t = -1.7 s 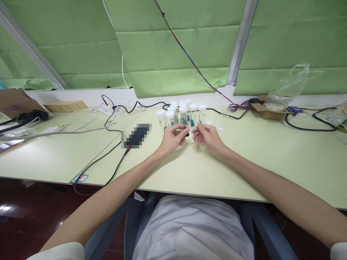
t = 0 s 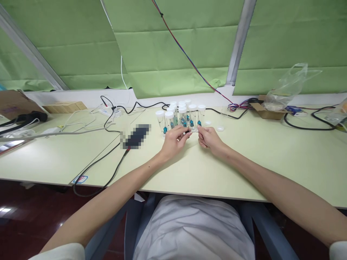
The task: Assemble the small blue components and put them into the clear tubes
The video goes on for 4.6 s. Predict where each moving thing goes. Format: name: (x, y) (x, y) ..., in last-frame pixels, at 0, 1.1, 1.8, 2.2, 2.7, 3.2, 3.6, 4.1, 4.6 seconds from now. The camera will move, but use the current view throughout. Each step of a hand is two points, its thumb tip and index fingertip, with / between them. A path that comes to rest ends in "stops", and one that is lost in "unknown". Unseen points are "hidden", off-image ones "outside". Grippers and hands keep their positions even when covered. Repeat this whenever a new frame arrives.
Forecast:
right hand: (195, 124)/(203, 136) (196, 123)/(200, 138) (194, 127)/(203, 136) (195, 120)/(195, 132) (194, 124)/(196, 132) (192, 125)/(199, 136) (193, 126)/(195, 127) (194, 124)/(198, 133) (195, 123)/(197, 132)

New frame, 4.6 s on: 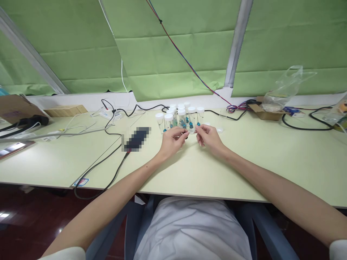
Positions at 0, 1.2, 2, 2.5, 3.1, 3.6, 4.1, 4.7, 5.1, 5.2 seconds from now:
right hand: (194, 124)/(196, 133) (192, 127)/(197, 140) (193, 127)/(197, 134) (193, 126)/(197, 135) (193, 129)/(194, 128) (192, 129)/(198, 137) (190, 130)/(193, 132) (191, 130)/(193, 129) (193, 128)/(197, 135) (193, 128)/(197, 135)

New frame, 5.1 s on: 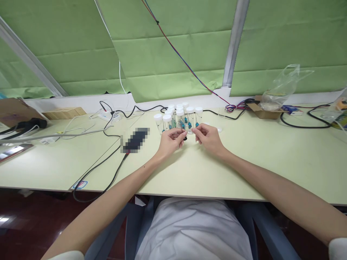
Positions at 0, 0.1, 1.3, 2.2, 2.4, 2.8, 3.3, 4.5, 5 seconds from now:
right hand: (192, 128)/(196, 136) (192, 128)/(196, 136) (191, 129)/(196, 134) (189, 131)/(191, 130) (189, 131)/(192, 132) (191, 128)/(197, 137) (189, 131)/(191, 133) (190, 131)/(191, 135) (190, 132)/(194, 140)

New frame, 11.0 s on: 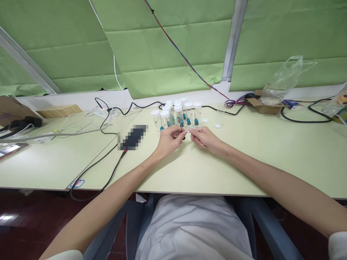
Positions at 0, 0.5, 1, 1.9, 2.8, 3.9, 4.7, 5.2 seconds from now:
right hand: (187, 127)/(193, 141) (187, 126)/(191, 132) (188, 127)/(192, 129) (190, 121)/(192, 131) (192, 119)/(190, 133) (190, 121)/(190, 136) (189, 123)/(189, 137) (190, 121)/(192, 138)

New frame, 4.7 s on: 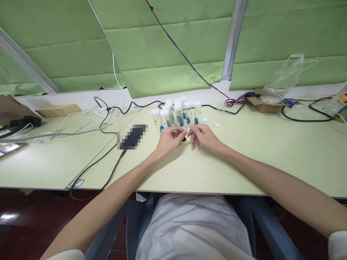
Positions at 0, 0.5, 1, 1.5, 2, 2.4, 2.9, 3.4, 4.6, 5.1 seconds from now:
right hand: (189, 122)/(189, 136) (190, 120)/(192, 137) (189, 124)/(195, 135) (190, 125)/(195, 133) (191, 125)/(195, 133) (188, 122)/(192, 131) (187, 126)/(190, 129) (190, 129)/(194, 135) (188, 130)/(193, 139) (189, 129)/(192, 138)

